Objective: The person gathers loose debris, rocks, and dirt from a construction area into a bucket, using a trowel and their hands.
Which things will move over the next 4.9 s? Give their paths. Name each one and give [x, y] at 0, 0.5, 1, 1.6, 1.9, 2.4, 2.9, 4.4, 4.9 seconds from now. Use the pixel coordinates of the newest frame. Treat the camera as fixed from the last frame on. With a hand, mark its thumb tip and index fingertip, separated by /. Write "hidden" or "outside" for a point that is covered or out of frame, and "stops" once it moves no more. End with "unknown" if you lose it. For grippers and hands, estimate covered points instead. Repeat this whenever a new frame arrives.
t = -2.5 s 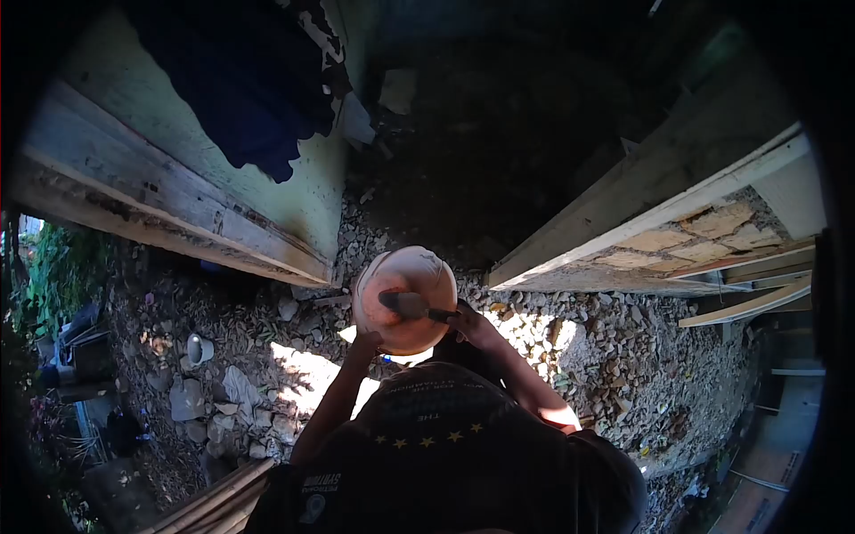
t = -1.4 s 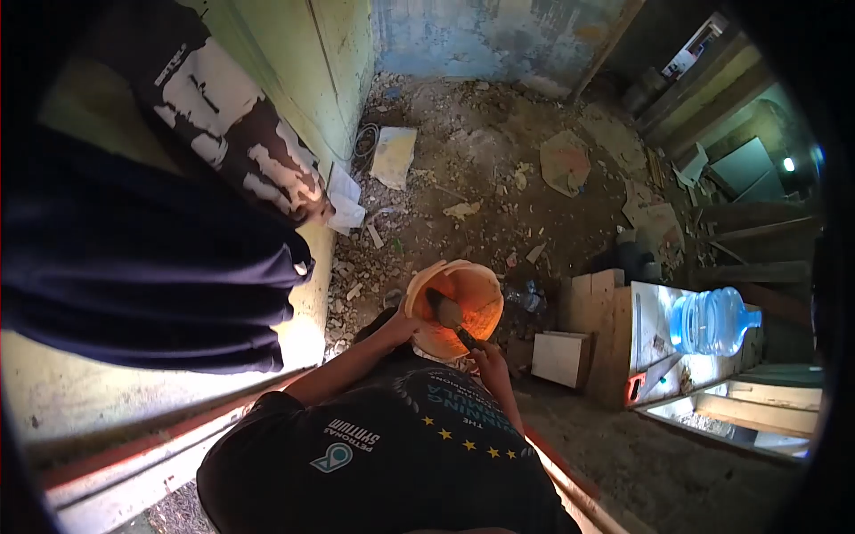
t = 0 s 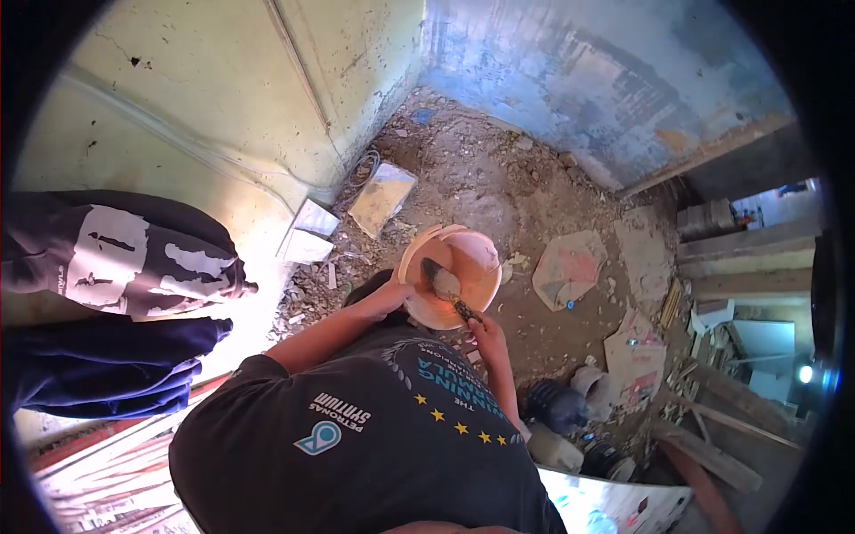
orange plastic bucket: [449, 276] [486, 211] [517, 142] [498, 107] [504, 101] [457, 114] [433, 132] [450, 145] [451, 142]
metal hand trowel: [449, 288] [484, 216] [513, 147] [520, 110] [541, 91] [540, 94] [520, 75] [468, 137] [412, 101]
left hand: [413, 296]/[422, 274] [458, 218]/[447, 197] [491, 144]/[485, 129] [485, 114]/[474, 111] [499, 109]/[487, 108] [469, 132]/[461, 134] [442, 143]/[434, 149] [450, 155]/[432, 154] [450, 151]/[434, 146]
right hand: [471, 320]/[470, 312] [504, 239]/[501, 240] [528, 167]/[522, 171] [547, 122]/[540, 125] [572, 106]/[561, 109] [568, 101]/[556, 104] [541, 82]/[538, 84] [483, 132]/[480, 132] [424, 108]/[424, 107]

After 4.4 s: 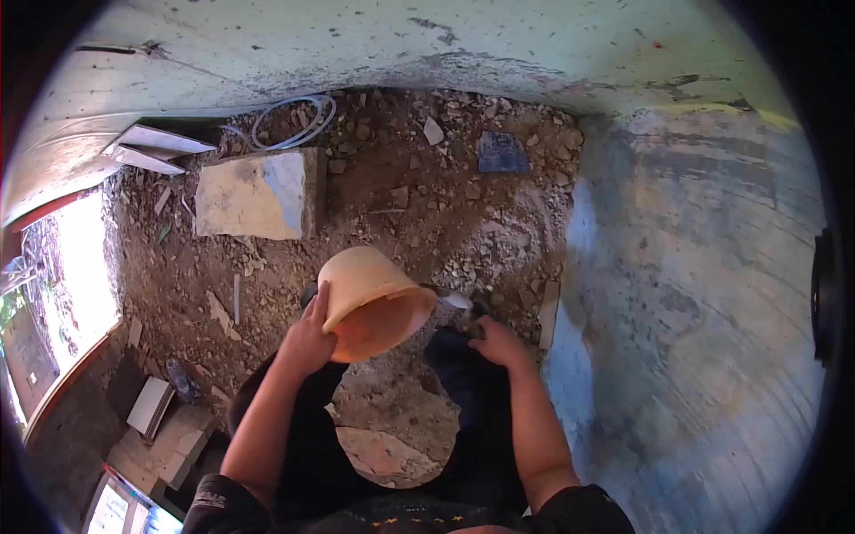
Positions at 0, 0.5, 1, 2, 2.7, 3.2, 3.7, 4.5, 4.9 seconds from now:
orange plastic bucket: [373, 306] [379, 308] [321, 297] [341, 296] [334, 296] [343, 301] [335, 287] [371, 254] [372, 243]
metal hand trowel: [457, 302] [511, 123] [486, 130] [462, 141] [442, 123] [462, 143] [454, 155] [458, 176] [427, 190]
left hand: [329, 330]/[320, 280] [341, 326]/[343, 273] [289, 315]/[277, 275] [305, 315]/[299, 273] [304, 317]/[297, 277] [312, 323]/[307, 281] [296, 304]/[286, 267] [336, 270]/[341, 274] [337, 265]/[344, 265]
right hand: [473, 342]/[481, 324] [507, 159]/[512, 156] [487, 155]/[492, 156] [475, 176]/[479, 160] [465, 151]/[461, 138] [492, 177]/[483, 157] [471, 174]/[473, 165] [468, 179]/[466, 178] [454, 203]/[442, 189]

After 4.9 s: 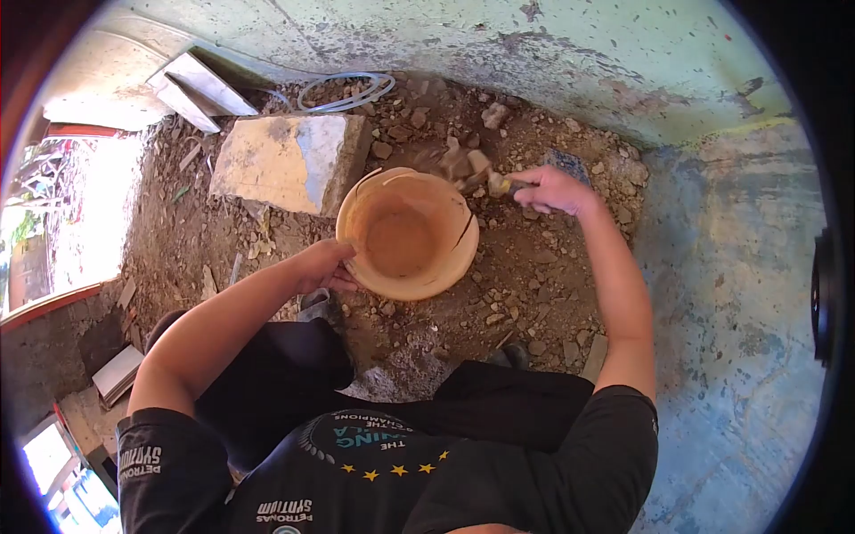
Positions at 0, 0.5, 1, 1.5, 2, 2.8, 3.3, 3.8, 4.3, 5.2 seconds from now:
orange plastic bucket: [406, 234] [412, 241] [412, 261] [408, 256] [409, 264] [407, 252] [424, 245] [415, 257] [406, 264] [424, 244]
metal hand trowel: [486, 179] [557, 158] [501, 212] [496, 182] [531, 137] [516, 141] [572, 151] [620, 252] [633, 193] [505, 167]
rough pinkish rubble chunk: [494, 115] [494, 115] [494, 115] [494, 115] [494, 115] [516, 116] [466, 262] [466, 262] [466, 262] hidden
left hand: [356, 250]/[364, 256] [362, 260]/[371, 264] [362, 272]/[370, 279] [359, 271]/[366, 279] [366, 279]/[373, 278] [360, 269]/[371, 271] [383, 261]/[387, 267] [370, 272]/[375, 271] [361, 275]/[366, 270] [378, 261]/[385, 263]
right hand: [518, 198]/[504, 182] [562, 183]/[561, 165] [510, 226]/[508, 232] [526, 216]/[518, 202] [542, 170]/[542, 159] [535, 159]/[530, 157] [577, 198]/[577, 180] [616, 255]/[610, 263] [631, 195]/[628, 198] [540, 219]/[533, 191]

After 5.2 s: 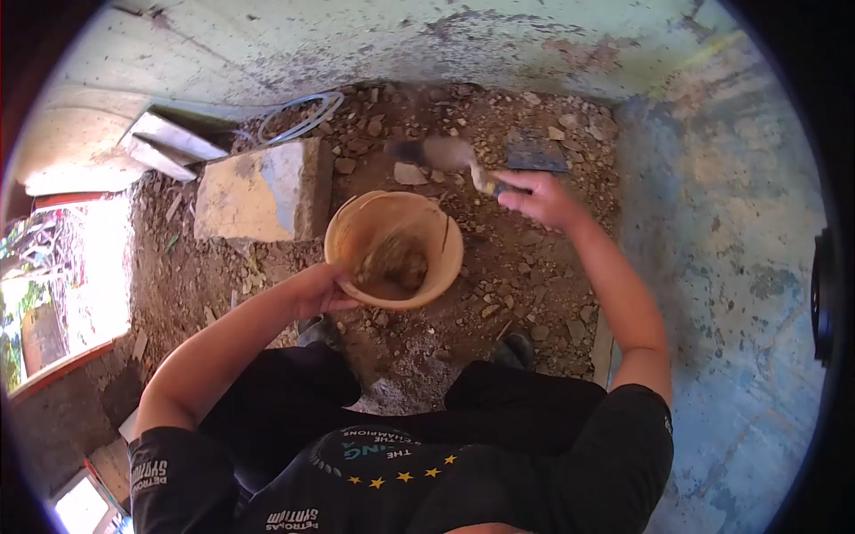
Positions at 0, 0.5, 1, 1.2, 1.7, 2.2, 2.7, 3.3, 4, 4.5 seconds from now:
orange plastic bucket: [394, 250] [396, 254] [393, 258] [395, 257] [397, 254] [394, 258] [393, 259] [391, 259] [390, 264] [383, 271]
metal hand trowel: [454, 155] [616, 180] [612, 143] [608, 150] [582, 130] [556, 128] [523, 121] [429, 167] [401, 184] [414, 180]
large round pale rock: [603, 128] [603, 128] [603, 128] [603, 128] [560, 104] [543, 102] [481, 100] [379, 279] stops
left hand: [351, 275]/[360, 275] [348, 277]/[356, 278] [345, 288]/[353, 284] [349, 285]/[356, 284] [350, 279]/[359, 281] [349, 285]/[357, 282] [346, 287]/[354, 283] [344, 287]/[354, 286] [342, 291]/[349, 288] [333, 295]/[336, 306]
right hand: [501, 199]/[491, 173] [614, 186]/[613, 192] [611, 144]/[608, 150] [613, 151]/[610, 155] [592, 137]/[586, 140] [566, 126]/[562, 132] [554, 136]/[542, 133] [467, 202]/[457, 178] [430, 210]/[427, 197] [441, 207]/[436, 197]

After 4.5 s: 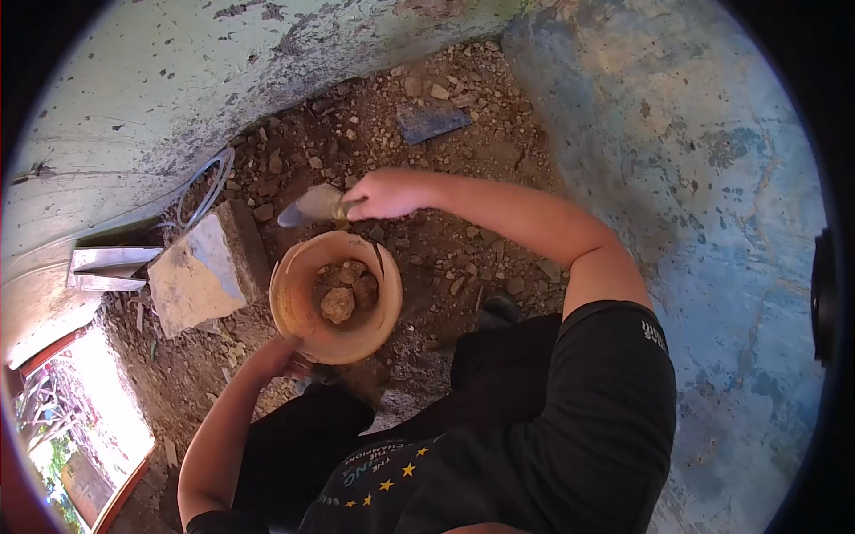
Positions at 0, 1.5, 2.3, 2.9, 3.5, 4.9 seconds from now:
metal hand trowel: [319, 204] [463, 208] [542, 359] [588, 472] [494, 342] [549, 234]
left hand: [300, 340]/[309, 347] [308, 431]/[291, 413] [392, 493]/[372, 491] outside/[368, 530] [421, 498]/[416, 479] [434, 480]/[421, 457]
right hand: [354, 218]/[349, 209] [501, 214]/[493, 206] [523, 415]/[538, 387] [577, 508]/[574, 500] [501, 384]/[509, 359] [546, 250]/[553, 233]

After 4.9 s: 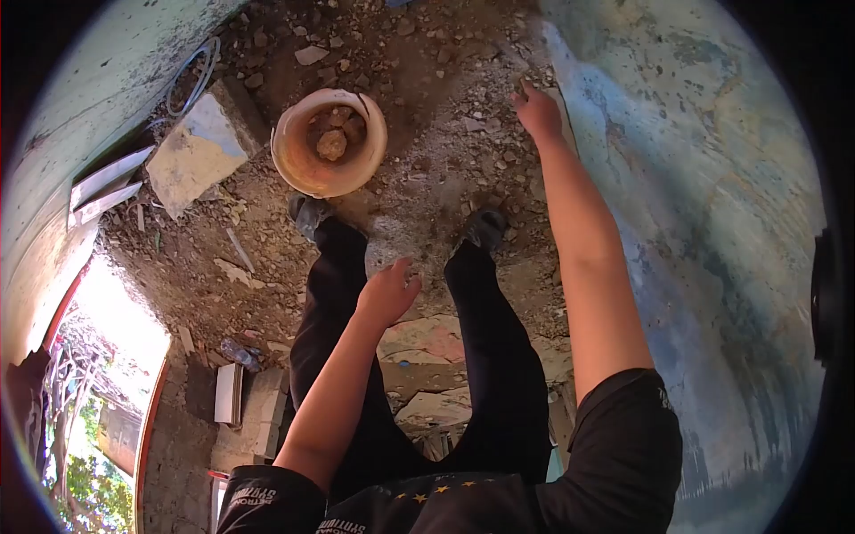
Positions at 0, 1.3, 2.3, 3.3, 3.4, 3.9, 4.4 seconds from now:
metal hand trowel: [521, 83] [465, 174] [466, 169] [463, 110] [505, 51] [469, 102] outside
left hand: [418, 280]/[407, 262] [419, 266]/[409, 248] [426, 269]/[415, 248] [423, 270]/[411, 247] [421, 275]/[409, 252] [415, 261]/[400, 237] [342, 186]/[327, 160]
right hand: [517, 95]/[525, 82] [481, 196]/[483, 183] [485, 188]/[483, 178] [482, 129]/[481, 116] [510, 73]/[519, 67] [483, 132]/[487, 114] outside

